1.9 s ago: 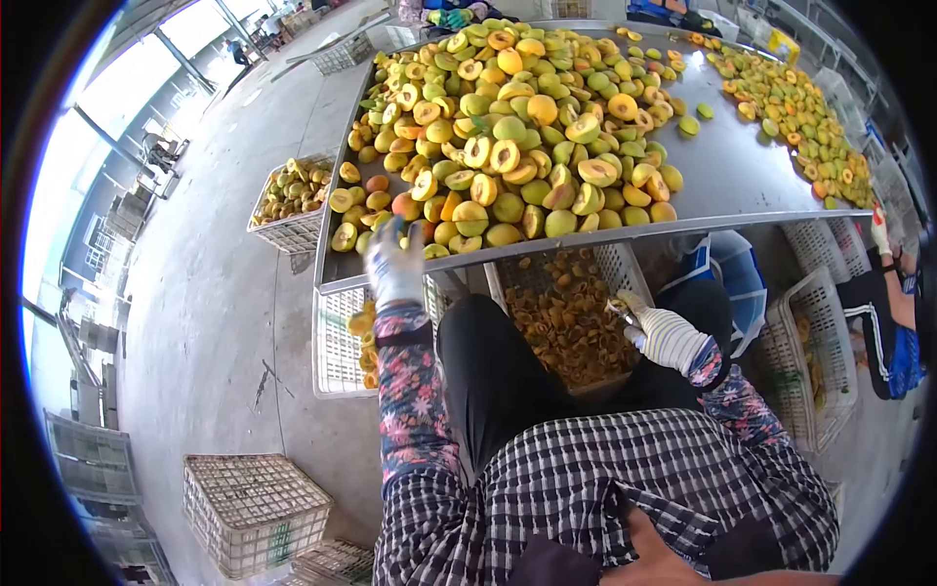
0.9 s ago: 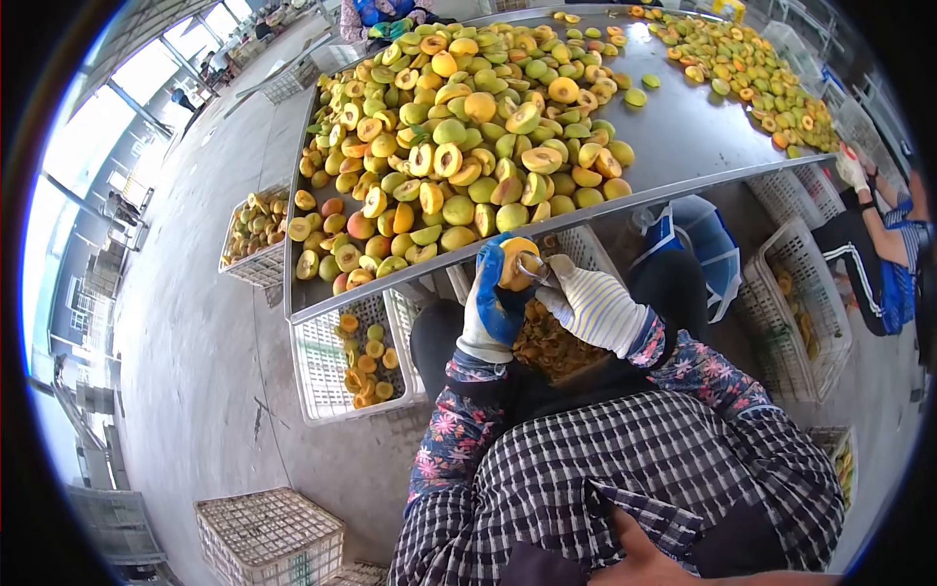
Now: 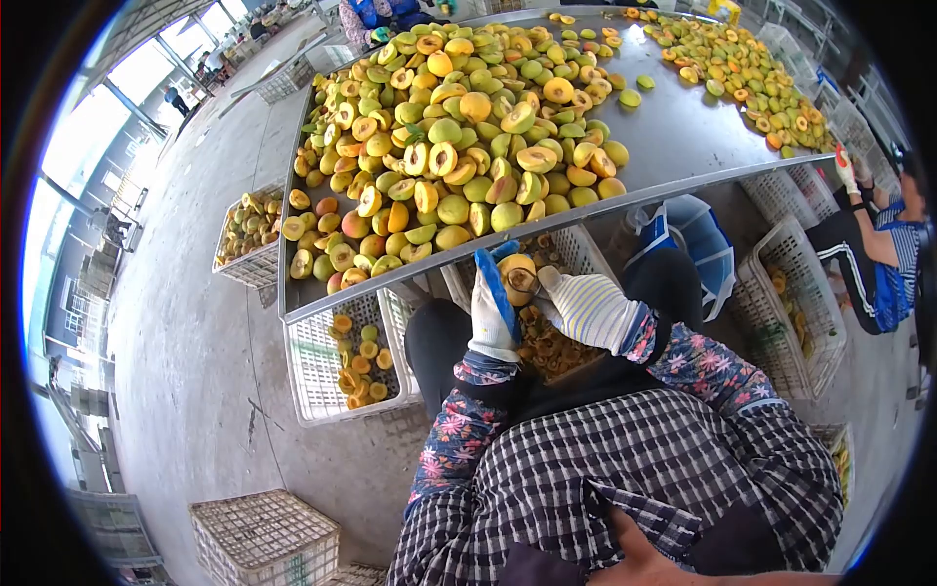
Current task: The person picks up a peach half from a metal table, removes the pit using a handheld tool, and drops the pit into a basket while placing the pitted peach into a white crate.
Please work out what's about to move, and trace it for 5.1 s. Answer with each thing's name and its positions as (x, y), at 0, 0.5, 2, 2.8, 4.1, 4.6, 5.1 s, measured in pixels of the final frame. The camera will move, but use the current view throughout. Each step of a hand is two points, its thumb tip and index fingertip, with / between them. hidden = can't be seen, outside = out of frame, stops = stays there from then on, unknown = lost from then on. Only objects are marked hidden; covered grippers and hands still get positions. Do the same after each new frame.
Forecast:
metal pitting tool: (530, 284) (536, 278) (525, 294) (559, 288) (536, 278) (535, 293) (532, 306)
orange-yellow peach half: (353, 278) (353, 278) (353, 278) (343, 277) (521, 270) (525, 274) (525, 292)
left hand: (490, 260)/(513, 247) (506, 257)/(505, 235) (500, 244)/(522, 255) (359, 273)/(338, 273) (497, 253)/(519, 245) (531, 262)/(526, 251) (524, 268)/(537, 270)
right hand: (543, 305)/(550, 285) (541, 299)/(539, 292) (541, 291)/(537, 326) (579, 309)/(569, 277) (550, 306)/(557, 284) (544, 314)/(550, 294) (535, 333)/(533, 313)

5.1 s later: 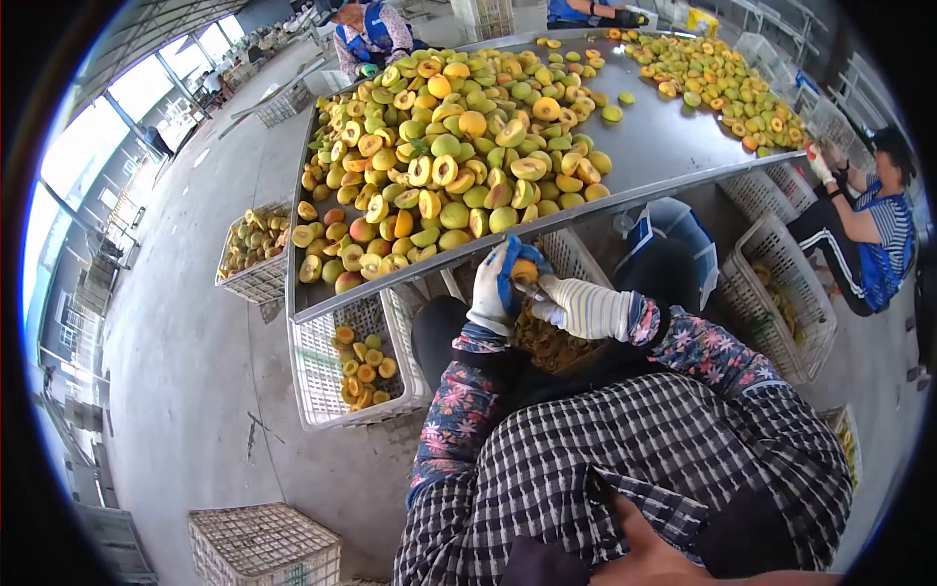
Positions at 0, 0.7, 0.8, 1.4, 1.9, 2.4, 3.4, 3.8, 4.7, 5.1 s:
metal pitting tool: (530, 289) (537, 271) (538, 266) (577, 202) hidden hidden hidden (524, 210) (503, 211) (513, 217)
orange-yellow peach half: (524, 272) (524, 243) (524, 239) hidden hidden hidden hidden hidden hidden hidden
green peach half: (370, 267) (370, 267) (370, 267) (370, 267) (353, 254) (343, 260) (482, 208) (504, 206) (509, 227) (513, 236)
left hand: (523, 252)/(533, 255) (501, 226)/(515, 233) (499, 224)/(514, 231) (368, 273)/(358, 274) (375, 274)/(357, 258) (349, 257)/(340, 247) (448, 191)/(472, 183) (466, 191)/(492, 177) (485, 198)/(516, 201) (512, 209)/(524, 210)
right hand: (534, 312)/(531, 297) (538, 282)/(538, 294) (542, 282)/(542, 291) (582, 219)/(583, 222) (687, 80)/(676, 74) (742, 123)/(719, 67) (570, 181)/(554, 181) (532, 230)/(534, 202) (521, 223)/(505, 195) (520, 230)/(516, 215)

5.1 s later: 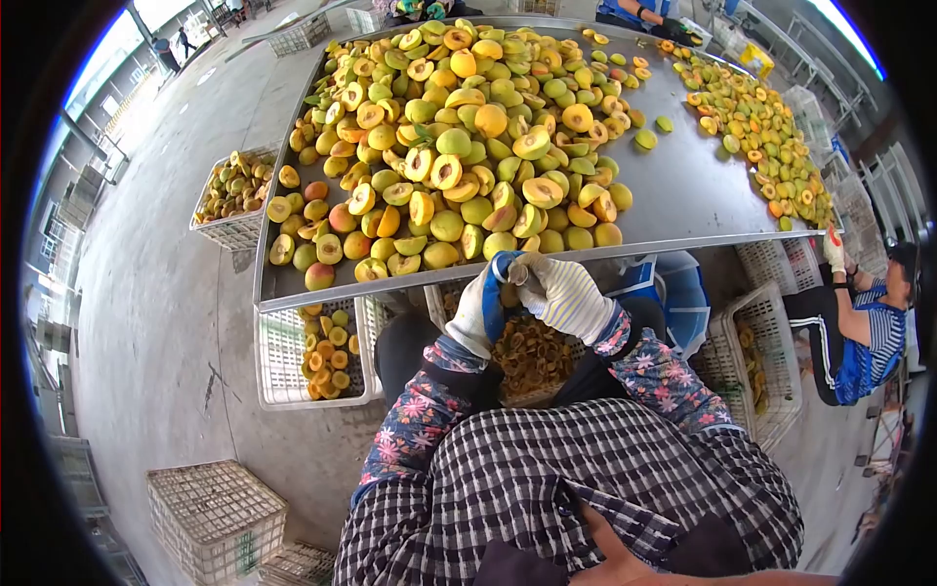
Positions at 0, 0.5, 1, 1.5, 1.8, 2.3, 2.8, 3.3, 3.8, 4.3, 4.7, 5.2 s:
metal pitting tool: (514, 272) (519, 280) (513, 291) (510, 299) (504, 302) (494, 299) (489, 304) (483, 305) (495, 305) (510, 295) (535, 320) (523, 310)
green peach half: (508, 289) (502, 273) (501, 281) (498, 285) (493, 288) (488, 285) (486, 291) (483, 292) (489, 294) (449, 288) hidden hidden
left hand: (516, 267)/(528, 261) (486, 251)/(507, 246) (499, 265)/(502, 261) (482, 265)/(496, 267) (480, 264)/(497, 271) (447, 248)/(486, 261) (458, 241)/(497, 275) (451, 251)/(494, 274) (456, 242)/(504, 277) (406, 246)/(442, 263) (333, 276)/(322, 270) (375, 257)/(357, 254)
right hand: (518, 290)/(518, 272) (526, 305)/(534, 276) (525, 315)/(529, 289) (516, 323)/(518, 302) (513, 324)/(511, 308) (498, 322)/(503, 306) (492, 323)/(484, 317) (490, 325)/(487, 320) (502, 304)/(497, 335) (523, 303)/(517, 327) (543, 338)/(532, 306) (538, 334)/(531, 297)

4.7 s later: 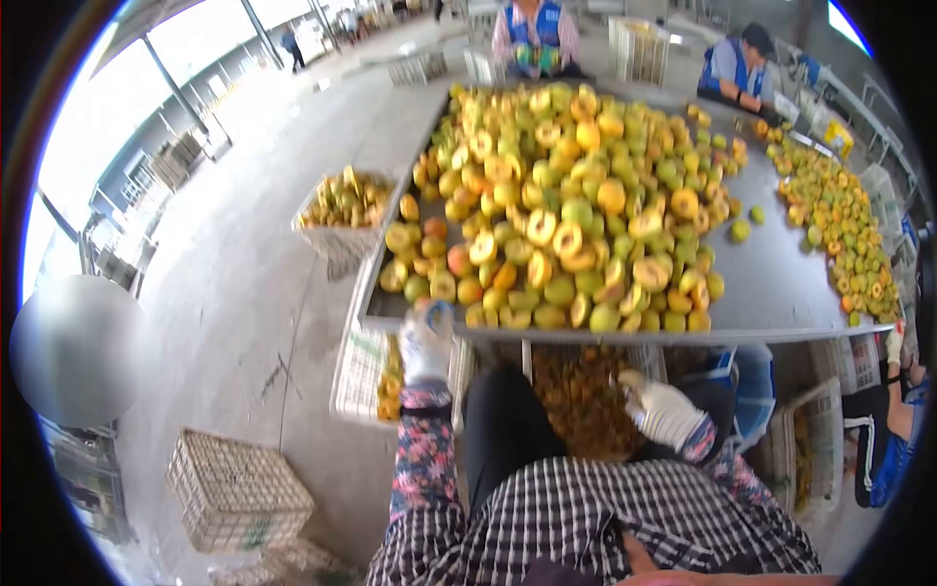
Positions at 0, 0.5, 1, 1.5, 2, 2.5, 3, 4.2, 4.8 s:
metal pitting tool: (627, 390) (617, 379) (602, 330) (597, 329) (602, 334) (598, 340) (595, 357) (625, 402) (615, 402)
yellow-green peach half: (482, 312) (482, 307) (563, 312) (583, 321) (581, 331) (588, 332) (593, 338) hidden hidden
red-blushed peach half: (427, 310) (427, 310) (427, 310) (427, 310) (427, 310) (427, 310) (427, 310) (427, 310) (479, 314)
left hand: (451, 314)/(439, 305) (492, 305)/(472, 298) (527, 282)/(563, 276) (555, 296)/(585, 283) (577, 318)/(590, 298) (575, 309)/(586, 299) (595, 315)/(599, 312) (482, 315)/(476, 322) (445, 303)/(418, 283)
right hand: (630, 407)/(626, 377) (626, 402)/(626, 369) (605, 358)/(604, 341) (597, 357)/(604, 333) (604, 355)/(612, 329) (601, 360)/(612, 348) (592, 376)/(595, 357) (633, 417)/(632, 389) (626, 420)/(620, 384)

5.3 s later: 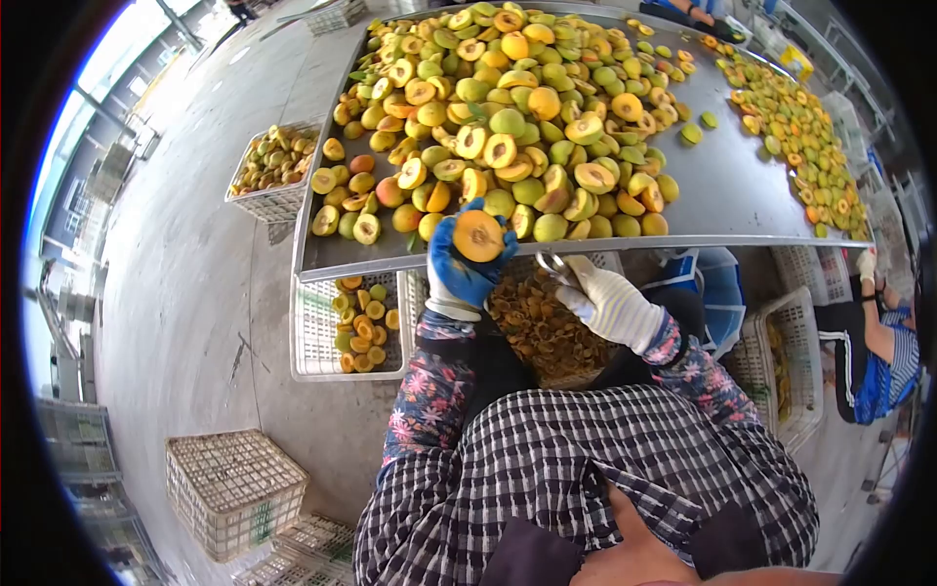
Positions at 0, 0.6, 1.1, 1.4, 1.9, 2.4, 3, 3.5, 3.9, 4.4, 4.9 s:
metal pitting tool: (555, 268) (545, 261) (561, 264) (555, 272) (560, 265) (557, 271) (556, 289) (569, 282) (563, 284) (585, 313) (559, 316)
red-blushed peach half: (477, 236) (537, 254) (547, 260) (547, 263) (558, 255) (561, 260) (560, 265) (563, 271) (559, 273) hidden hidden
left hand: (442, 220)/(476, 203) (548, 247)/(538, 225) (513, 239)/(542, 221) (510, 228)/(538, 227) (511, 219)/(542, 224) (523, 229)/(550, 225) (551, 244)/(549, 232) (565, 239)/(571, 249) (563, 249)/(569, 249) (368, 253)/(356, 258) (387, 225)/(354, 219)
right hand: (562, 296)/(566, 272) (554, 287)/(561, 263) (570, 291)/(580, 271) (560, 297)/(571, 280) (567, 286)/(580, 266) (566, 297)/(575, 273) (565, 304)/(570, 283) (574, 285)/(568, 314) (571, 292)/(566, 320) (593, 330)/(599, 319) (568, 337)/(578, 321)

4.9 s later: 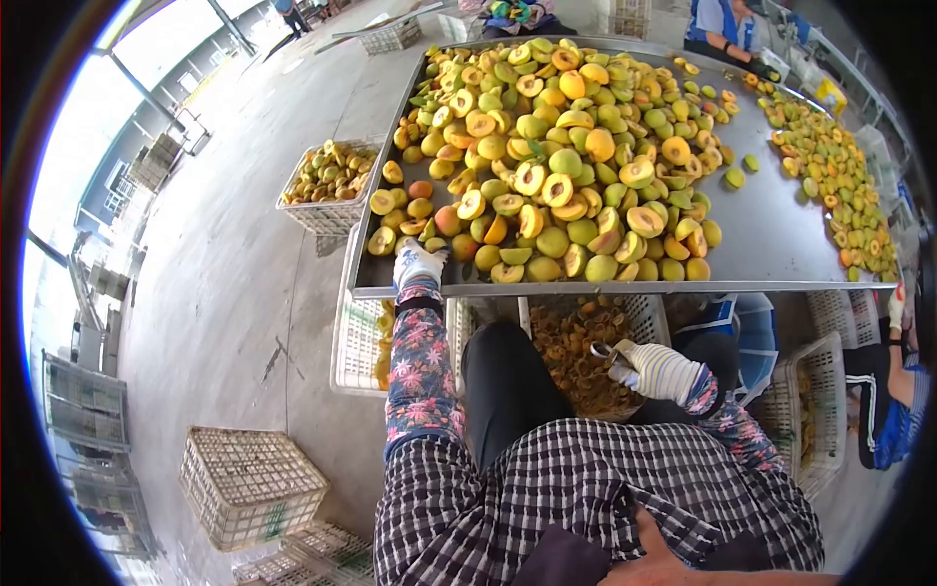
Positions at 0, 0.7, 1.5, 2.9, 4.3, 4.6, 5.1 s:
metal pitting tool: (605, 353) (604, 303) (602, 314) (597, 322) (617, 356) (606, 355) (598, 351)
pale green peach half: (408, 245) (560, 281) (589, 305) (593, 312) hidden hidden hidden
pale yellow peach half: (381, 240) (381, 240) (381, 240) (381, 240) (381, 240) (399, 244) (433, 252)
round green peach half: (408, 247) (408, 247) (408, 247) (408, 247) (408, 247) (410, 252) (460, 275)
left hand: (445, 252)/(412, 242) (521, 255)/(554, 246) (572, 267)/(595, 275) (582, 264)/(604, 296) (385, 279)/(379, 277) (408, 224)/(381, 221) (434, 196)/(437, 187)
right hand: (612, 373)/(622, 358) (607, 327)/(613, 303) (606, 335)/(610, 320) (598, 334)/(593, 354) (631, 373)/(619, 345) (617, 373)/(607, 342) (610, 367)/(597, 338)

